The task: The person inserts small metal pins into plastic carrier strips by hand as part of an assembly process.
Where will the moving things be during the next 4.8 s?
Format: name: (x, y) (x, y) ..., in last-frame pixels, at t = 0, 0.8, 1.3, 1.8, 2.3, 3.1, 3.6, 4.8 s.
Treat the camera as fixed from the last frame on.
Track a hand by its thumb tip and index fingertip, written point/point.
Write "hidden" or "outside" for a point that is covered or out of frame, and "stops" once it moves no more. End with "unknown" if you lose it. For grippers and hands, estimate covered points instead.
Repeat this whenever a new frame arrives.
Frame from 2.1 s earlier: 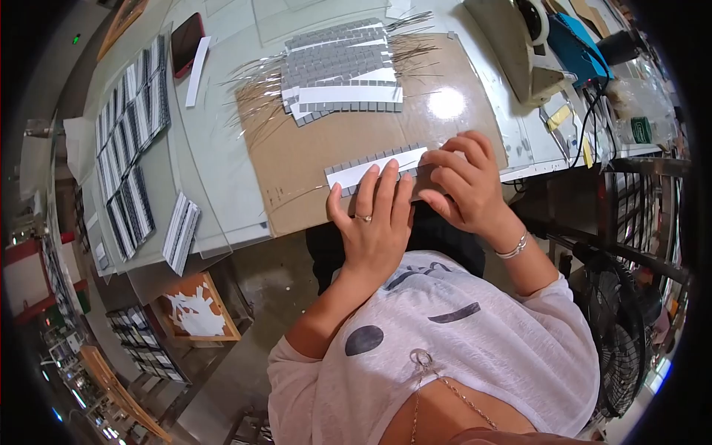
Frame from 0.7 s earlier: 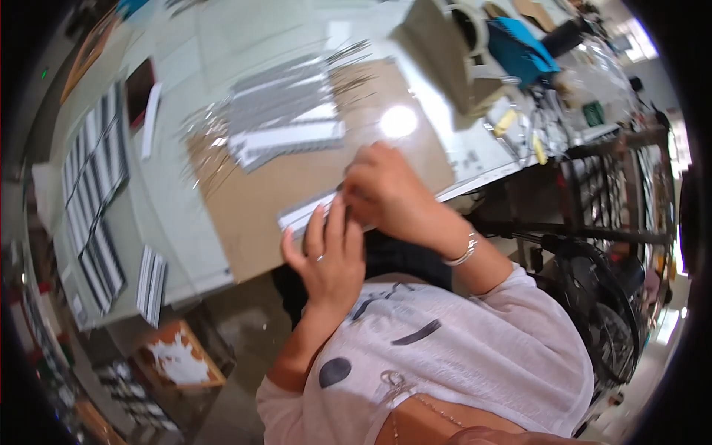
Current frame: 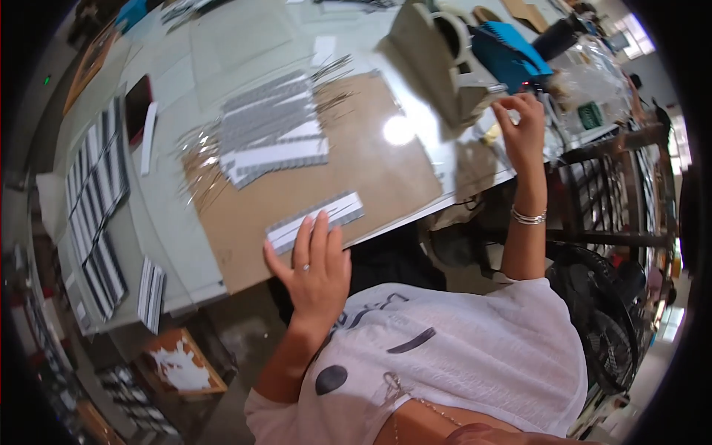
white and gray wired carrier strip: (315, 222) (313, 221) (319, 215) (317, 218) (308, 220) (309, 223) (260, 285) (151, 295)
white and gray wired carrier strip: (281, 152) (281, 152) (281, 152) (281, 152) (281, 152) (281, 152) (288, 147) (316, 215)
left hand: (342, 254)/(334, 231) (341, 251)/(335, 230) (347, 243)/(341, 222) (346, 242)/(341, 224) (340, 248)/(336, 229) (341, 250)/(340, 231) (275, 288)/(277, 286) (343, 250)/(338, 219)
right hand: (492, 103)/(498, 103) (498, 95)/(496, 100) (496, 95)/(500, 94) (464, 141)/(469, 115) (348, 206)/(354, 202) (342, 191)/(345, 183) (299, 158)/(283, 142) (376, 221)/(382, 216)

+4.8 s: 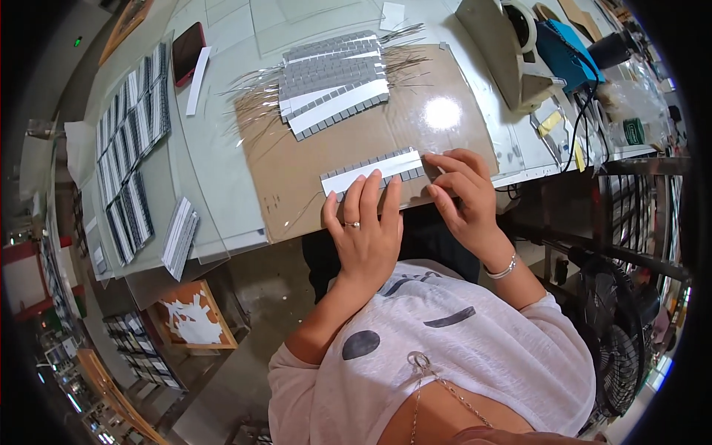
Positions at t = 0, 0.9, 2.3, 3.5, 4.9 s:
right hand: (431, 190)/(439, 185) (429, 193)/(441, 194) (396, 168)/(398, 161) (429, 179)/(414, 166) (395, 178)/(399, 171)

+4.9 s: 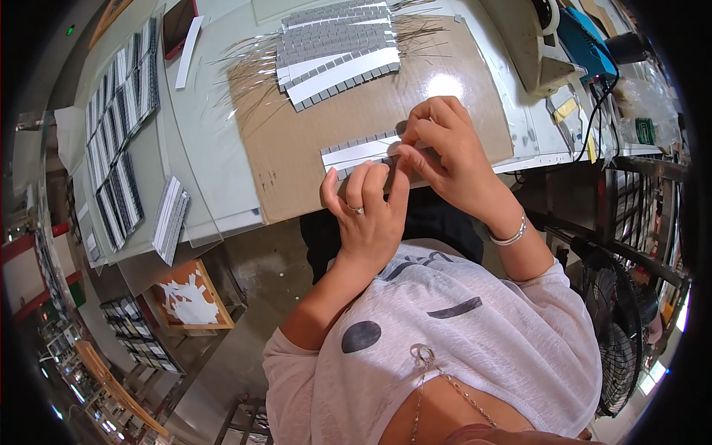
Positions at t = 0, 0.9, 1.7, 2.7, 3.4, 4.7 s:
right hand: (404, 154)/(410, 147) (456, 152)/(440, 138) (428, 157)/(412, 149) (410, 146)/(417, 139) (573, 75)/(574, 77) (413, 147)/(416, 140)

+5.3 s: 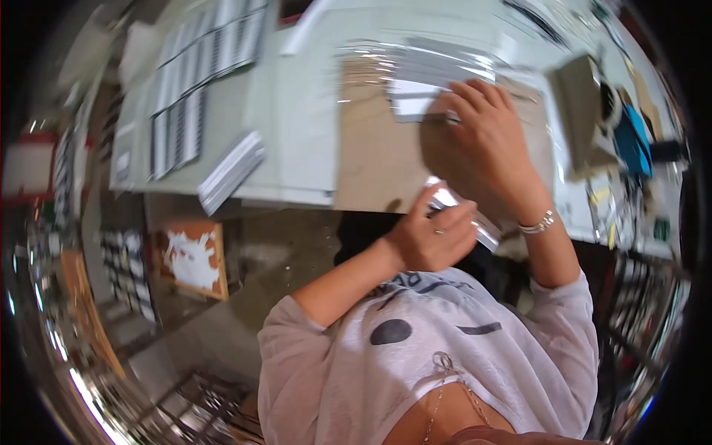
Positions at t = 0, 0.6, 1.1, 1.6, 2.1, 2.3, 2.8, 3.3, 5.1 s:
white and gray wired carrier strip: (463, 214) (239, 165) (233, 171) stops
white and gray wired carrier strip: (443, 108) (463, 119) (442, 181) stops
left hand: (459, 239)/(463, 233) (245, 164)/(242, 159) (453, 237)/(463, 227) (446, 229)/(462, 201) (444, 225)/(458, 200) (443, 224)/(457, 201) (445, 219)/(457, 200) (449, 226)/(455, 201) (444, 221)/(460, 200)
right hand: (460, 123)/(454, 105) (493, 136)/(472, 98) (487, 224)/(491, 209) (487, 219)/(497, 218) (472, 199)/(478, 187) (479, 205)/(496, 176) (484, 204)/(490, 177) (410, 182)/(410, 175) (594, 208)/(592, 204)

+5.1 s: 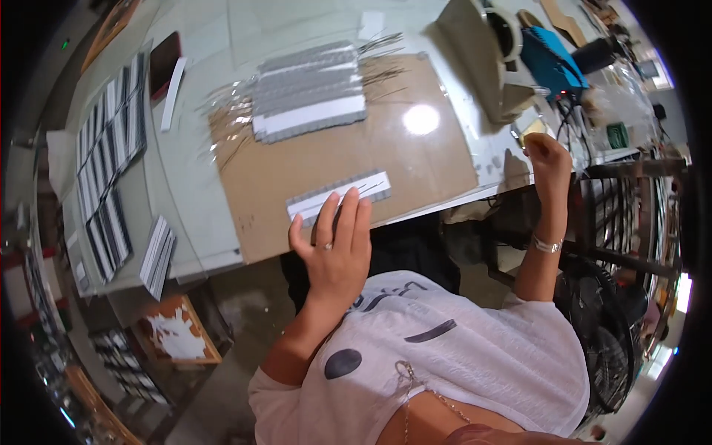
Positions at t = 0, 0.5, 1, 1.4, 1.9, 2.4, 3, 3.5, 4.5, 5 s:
white and gray wired carrier strip: (339, 197) (332, 199) (329, 199) (327, 197) (329, 199) (334, 195) (334, 205) (252, 241) (156, 259) (156, 259)
white and gray wired carrier strip: (315, 116) (315, 116) (315, 116) (315, 116) (315, 116) (315, 116) (315, 116) (314, 108) (335, 196) (332, 196)
left hand: (358, 230)/(362, 205) (359, 238)/(360, 204) (357, 237)/(363, 206) (358, 237)/(361, 207) (359, 239)/(356, 212) (355, 238)/(356, 208) (349, 238)/(341, 211) (250, 256)/(250, 251) (363, 238)/(360, 209) (354, 234)/(357, 207)
right hand: (525, 143)/(522, 141) (393, 206)/(399, 202) (387, 208)/(389, 206) (374, 186)/(378, 180) (368, 193)/(370, 181) (367, 193)/(370, 169) (336, 156)/(325, 139) (342, 117)/(321, 98) (414, 203)/(424, 199) (395, 214)/(405, 211)

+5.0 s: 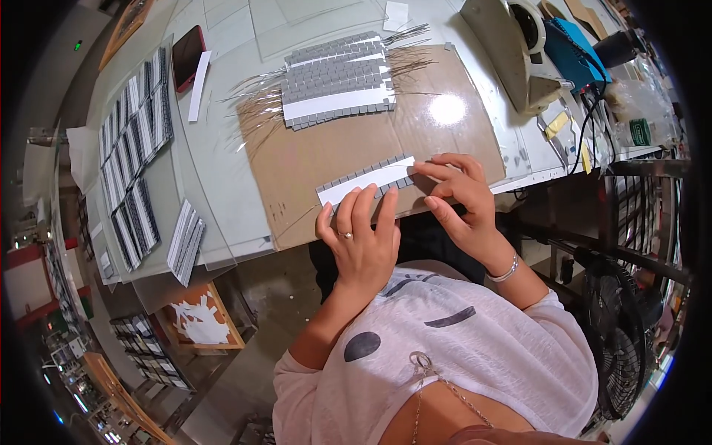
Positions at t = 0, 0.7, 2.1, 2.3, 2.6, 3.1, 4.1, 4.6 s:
white and gray wired carrier strip: (366, 182) (368, 182) (370, 181) (372, 178) (365, 180) (366, 183) (380, 174) (371, 170)
left hand: (386, 221)/(391, 195) (389, 219)/(391, 194) (391, 219)/(388, 191) (393, 220)/(391, 193) (386, 216)/(390, 196) (383, 218)/(387, 199) (398, 213)/(398, 187) (397, 207)/(395, 184)
right hand: (427, 203)/(438, 200) (430, 197)/(442, 198) (334, 205)/(327, 194) (327, 196)/(320, 189) (390, 171)/(390, 164) (396, 176)/(400, 171) (576, 76)/(570, 67) (567, 78)/(564, 72)

